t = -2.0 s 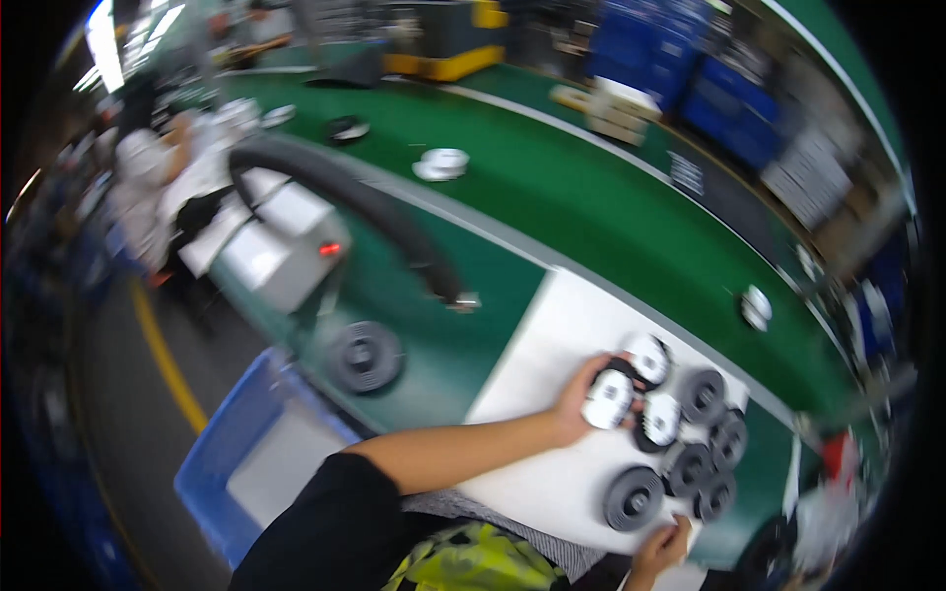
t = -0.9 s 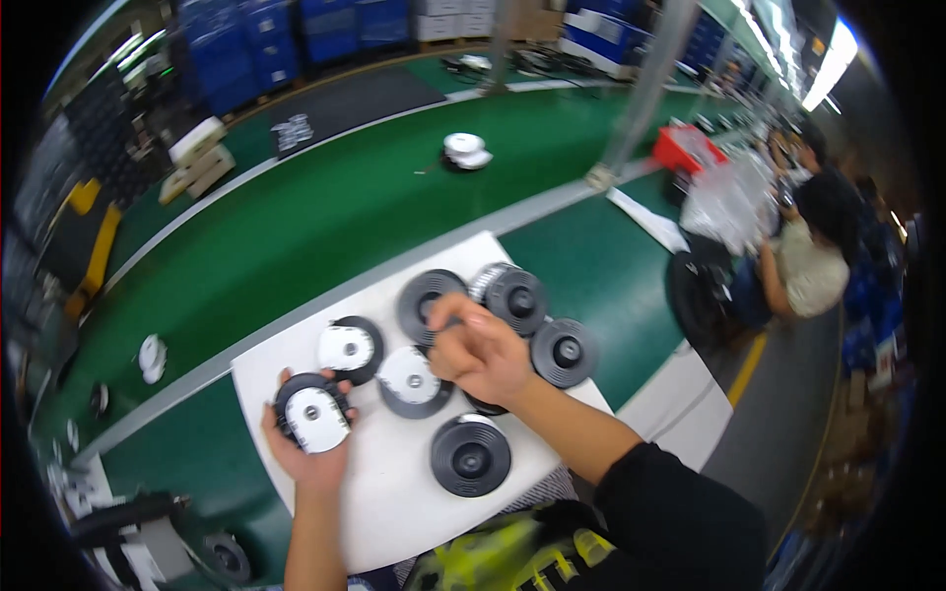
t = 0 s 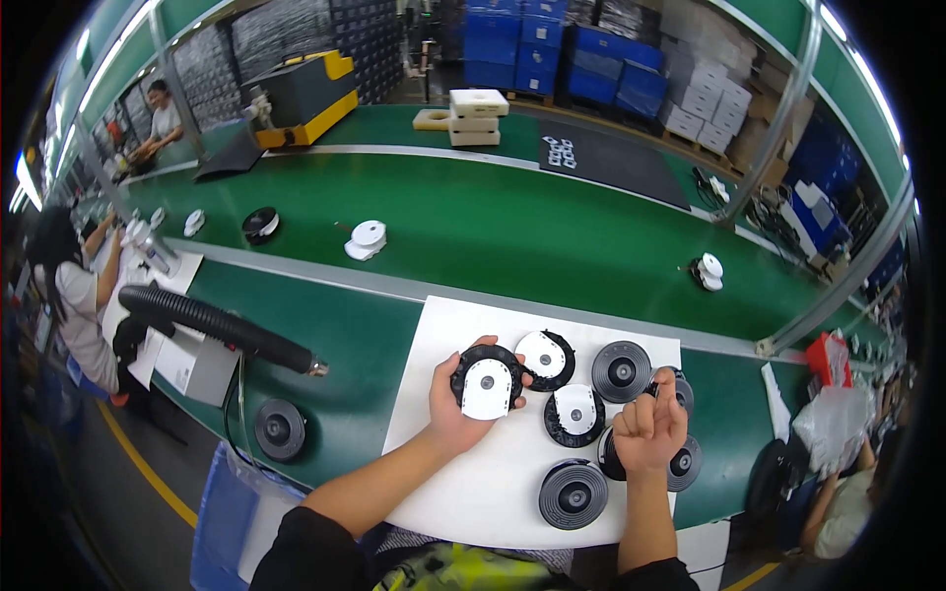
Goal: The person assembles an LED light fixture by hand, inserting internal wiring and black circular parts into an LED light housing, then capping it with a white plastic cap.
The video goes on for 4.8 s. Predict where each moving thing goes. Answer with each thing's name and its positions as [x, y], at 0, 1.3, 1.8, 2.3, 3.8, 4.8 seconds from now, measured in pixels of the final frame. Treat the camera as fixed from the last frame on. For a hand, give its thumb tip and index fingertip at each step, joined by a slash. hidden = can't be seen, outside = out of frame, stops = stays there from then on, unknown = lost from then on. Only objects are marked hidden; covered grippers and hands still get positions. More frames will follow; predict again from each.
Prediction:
black round disc with white plate: [486, 383] [315, 502] [329, 426] [313, 547] [496, 555] [543, 573]
white plastic housing with wire: [365, 239] [406, 253] [403, 321] [365, 388] [523, 551] [566, 578]
left hand: [458, 354]/[494, 339] [327, 463]/[358, 436] [340, 393]/[360, 375] [325, 505]/[353, 480] [447, 504]/[483, 431] [483, 541]/[516, 467]
right hand: [676, 400]/[661, 380] [396, 241]/[419, 224] [437, 278]/[412, 283] [398, 347]/[369, 340] [490, 520]/[513, 467] [506, 545]/[527, 492]

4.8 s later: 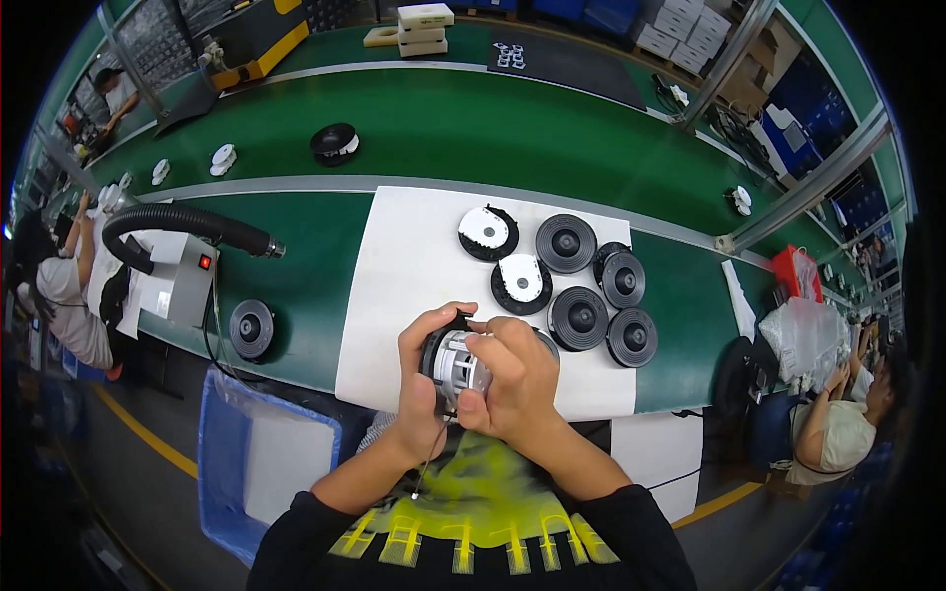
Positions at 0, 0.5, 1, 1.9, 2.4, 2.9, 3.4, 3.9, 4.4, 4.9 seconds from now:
black round disc with white plate: [439, 356] [578, 312] [491, 157] [533, 133] stops
white plastic housing with wire: [463, 365] [610, 299] [500, 146] [535, 124] stops
black round disc with white plate: [545, 349] [545, 349] [520, 359] [454, 308] [324, 265] [345, 283] [347, 312] [329, 404] [328, 378] [351, 283]
white plastic housing with wire: [223, 160] [223, 160] [223, 160] [223, 160] [223, 160] [327, 171] [393, 183] [401, 259] [357, 252] [475, 325]
left hand: [420, 380]/[452, 311] [435, 406]/[477, 334] [472, 143]/[505, 145] [465, 331]/[475, 283] [280, 258]/[300, 233] [290, 270]/[316, 241] [291, 297]/[314, 266] [276, 407]/[300, 360] [279, 374]/[296, 341] [308, 261]/[341, 232]
right hand: [449, 394]/[465, 337] [456, 430]/[405, 381] [531, 371]/[543, 330] [595, 391]/[592, 381] [335, 137]/[345, 130] [274, 164]/[287, 141] [319, 140]/[313, 146] [347, 229]/[321, 247] [328, 224]/[308, 252] [487, 229]/[423, 238]

